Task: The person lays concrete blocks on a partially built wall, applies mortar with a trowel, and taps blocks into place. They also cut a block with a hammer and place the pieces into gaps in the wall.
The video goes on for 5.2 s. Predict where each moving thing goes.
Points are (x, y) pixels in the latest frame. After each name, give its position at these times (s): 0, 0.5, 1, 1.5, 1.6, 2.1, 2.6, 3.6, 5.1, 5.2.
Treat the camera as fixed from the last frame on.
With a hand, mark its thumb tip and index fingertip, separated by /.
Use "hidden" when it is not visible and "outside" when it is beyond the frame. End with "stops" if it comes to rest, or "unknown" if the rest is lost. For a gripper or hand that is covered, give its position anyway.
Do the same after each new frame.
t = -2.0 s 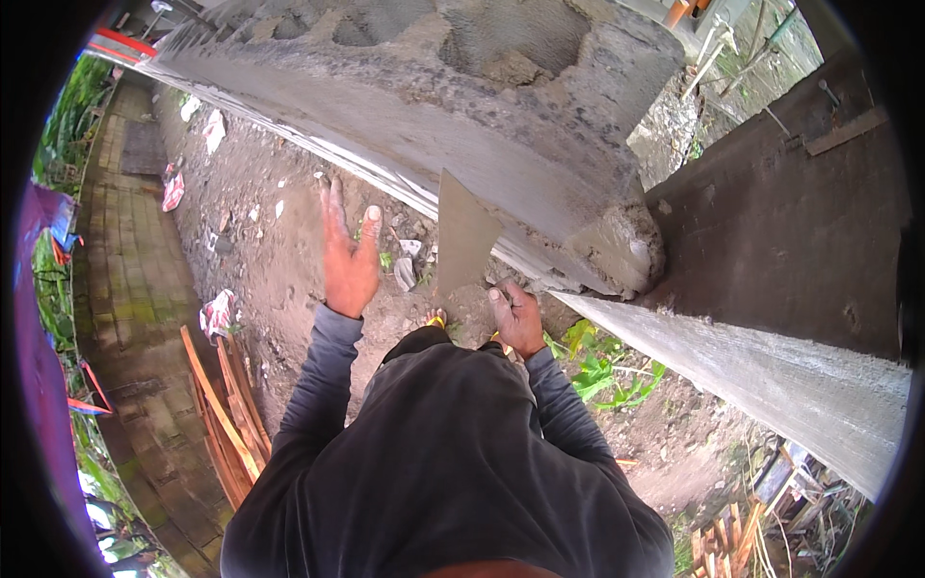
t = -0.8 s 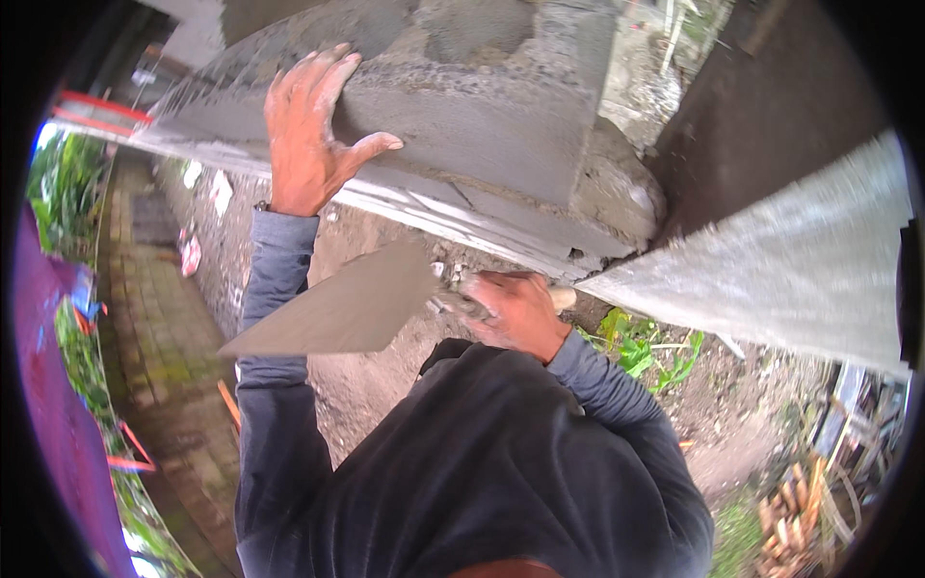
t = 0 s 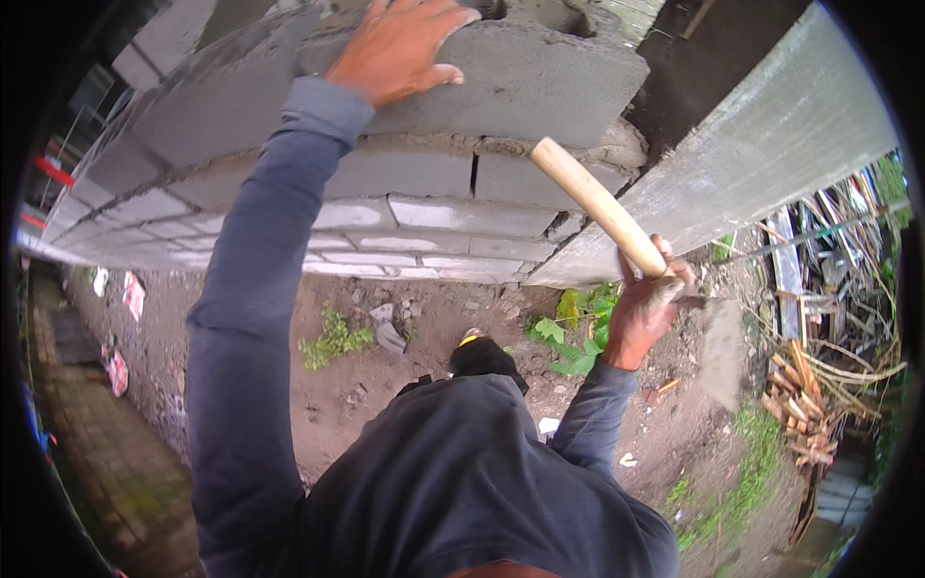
pointed steel trowel with wooden handle: (694, 303) (647, 311) (592, 357) (573, 318) (571, 335) (571, 303) (552, 297) (437, 303) (536, 222) (534, 209)
grey hollow concrete block: (484, 79) (492, 75) (479, 70) (479, 74) (478, 77) (476, 64) (481, 66) (488, 76) (462, 68) (462, 68)
left hand: (457, 75)/(470, 12) (436, 66)/(463, 5) (445, 62)/(476, 0) (456, 63)/(491, 3) (457, 65)/(492, 5) (450, 55)/outside (454, 61)/(483, 2) (468, 68)/(495, 13) (287, 208)/(297, 168) (276, 242)/(282, 217)
right hand: (679, 282)/(673, 261) (634, 266)/(638, 262) (602, 307)/(606, 308) (577, 271)/(575, 275) (578, 278)/(578, 284) (569, 255)/(569, 259) (554, 249)/(554, 251) (433, 251)/(444, 259) (472, 216)/(484, 222) (476, 208)/(484, 217)

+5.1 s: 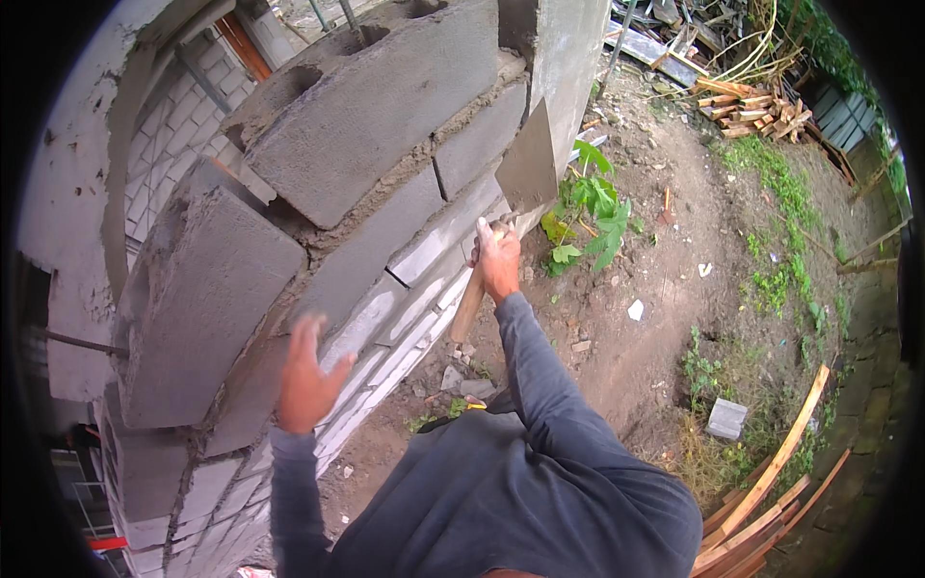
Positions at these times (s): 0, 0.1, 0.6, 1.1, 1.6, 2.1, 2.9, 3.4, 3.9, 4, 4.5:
pointed steel trowel with wooden handle: (523, 185) (511, 179) (484, 183) (441, 220) (392, 272) (363, 312) (373, 132) (469, 13) (472, 7) outside outside
left hand: (348, 357)/(321, 318) (351, 405)/(331, 383) (391, 506)/(393, 510) (380, 478)/(381, 477) (392, 493)/(391, 491) (389, 496)/(387, 494) (420, 471)/(417, 472) (416, 475)/(416, 476) (406, 446)/(409, 444) (407, 440)/(409, 439) (457, 412)/(453, 417)
right hand: (480, 225)/(487, 224) (474, 218)/(481, 221) (441, 225)/(454, 229) (392, 268)/(407, 268) (344, 329)/(358, 324) (318, 373)/(332, 371) (342, 262)/(369, 253) (461, 99)/(479, 92) (496, 84)/(511, 69) (505, 76)/(519, 63) (526, 60)/(536, 47)

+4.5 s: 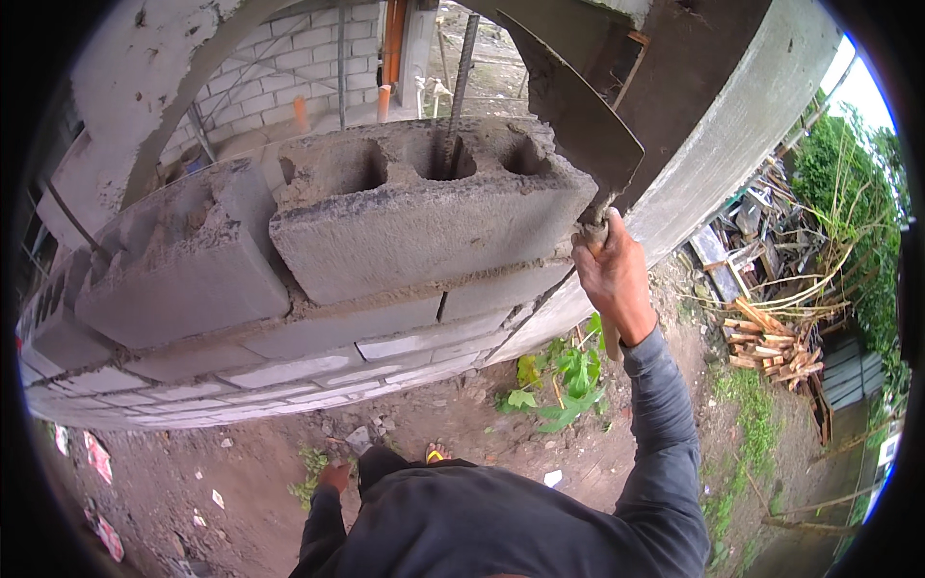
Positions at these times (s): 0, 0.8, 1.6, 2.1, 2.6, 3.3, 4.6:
pointed steel trowel with wooden handle: (593, 152) (660, 150) (638, 176) (662, 197) (662, 205) (660, 187) (648, 216)
grey hollow concrete block: (426, 217) (426, 217) (437, 218) (448, 221) (438, 220) (467, 196) (460, 217)
left hand: (349, 465)/(344, 466) (326, 407)/(316, 391) (367, 250)/(285, 194) (365, 246)/(266, 211) (353, 243)/(245, 215) (347, 231)/(252, 209) (347, 252)/(236, 235)
right hand: (582, 239)/(600, 231) (604, 218)/(615, 211) (576, 250)/(585, 221) (591, 258)/(591, 243) (583, 277)/(601, 252) (587, 251)/(583, 233) (553, 256)/(554, 252)

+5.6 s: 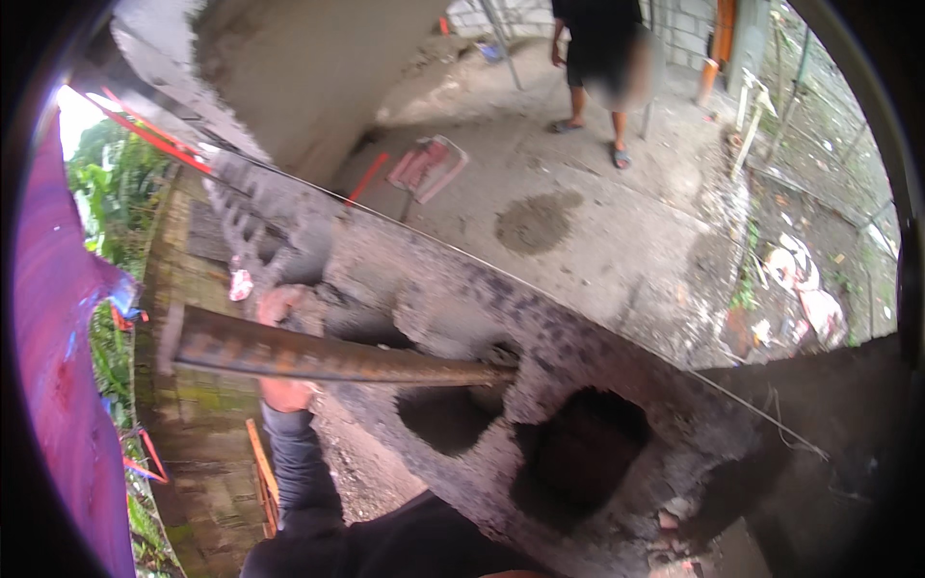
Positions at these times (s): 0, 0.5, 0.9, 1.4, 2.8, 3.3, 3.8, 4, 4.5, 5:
pointed steel trowel with wooden handle: (740, 556) (737, 572) (742, 566) (778, 515) outside (500, 469) (427, 376) (409, 346) (379, 303) (372, 301)
grey hollow concrete block: (506, 397) (502, 382) (481, 371) (488, 361) (498, 402) stops
left hand: (313, 354)/(285, 297) (305, 353)/(268, 280) (299, 365)/(263, 285) (325, 396)/(280, 305) (322, 527)/(274, 497) outside (328, 518)/(325, 505) (316, 382)/(309, 356) (324, 301)/(328, 291) (337, 301)/(351, 290)
right hand: (622, 470)/(638, 456) (615, 480)/(631, 463) (611, 490)/(628, 470) (635, 506)/(676, 488) (552, 575)/(595, 552) (464, 511)/(484, 506) (426, 434)/(442, 424) (412, 397)/(423, 398) (382, 348)/(397, 355) (374, 338)/(390, 345)

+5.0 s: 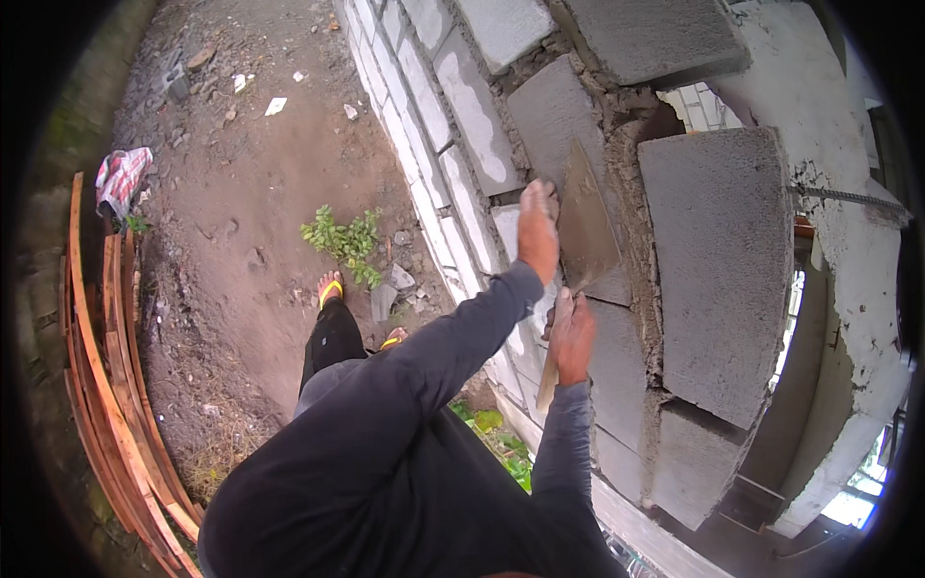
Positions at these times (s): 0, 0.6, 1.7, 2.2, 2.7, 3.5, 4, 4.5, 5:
pointed steel trowel with wooden handle: (584, 243) (580, 337) (525, 152) (481, 154) (470, 281) (478, 318) (528, 167) (526, 1) outside
left hand: (537, 189)/(539, 179) (489, 236)/(502, 230) (488, 90)/(477, 83) (420, 82)/(436, 77) unknown
right hand: (563, 289)/(559, 300) (558, 379)/(561, 379) (508, 197)/(488, 192) (458, 199)/(473, 209) (463, 326)/(471, 333) (471, 356)/(475, 359) (503, 231)/(499, 232) (493, 41)/(499, 60) outside

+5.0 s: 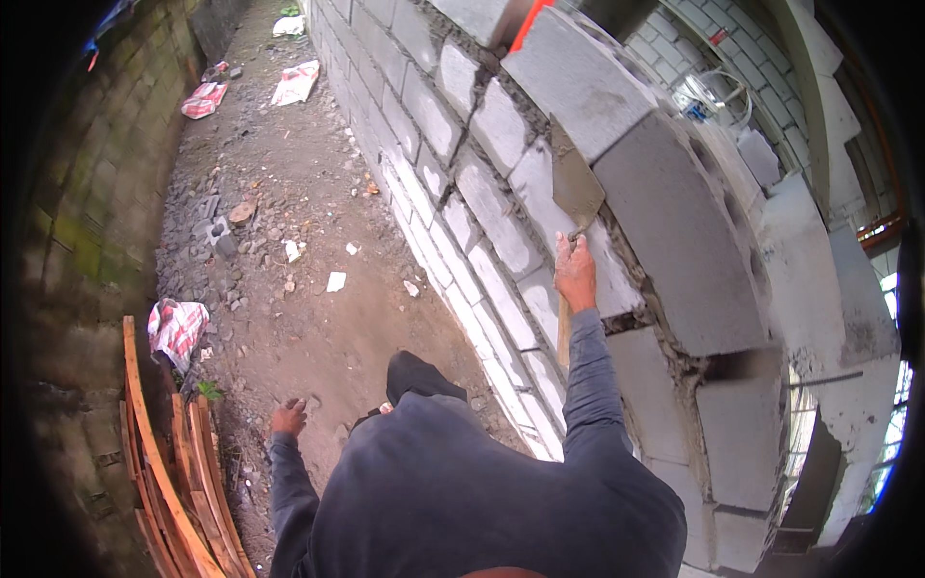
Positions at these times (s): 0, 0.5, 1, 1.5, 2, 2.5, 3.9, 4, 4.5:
pointed steel trowel with wooden handle: (577, 198) (498, 120) (469, 75) (436, 32) outside outside outside outside (310, 74)
left hand: (301, 401)/(300, 400) (289, 384)/(288, 387) (288, 378)/(287, 381) (258, 280)/(258, 286) (237, 218)/(237, 226) (257, 184)/(255, 194) (239, 98)/(235, 106) (239, 95)/(234, 103) (236, 61)/(236, 65)
right hand: (562, 237)/(569, 245) (485, 149)/(500, 157) (448, 95)/(462, 106) (417, 48)/(429, 58) (377, 8)/(388, 16) outside outside outside (296, 77)/(300, 81)

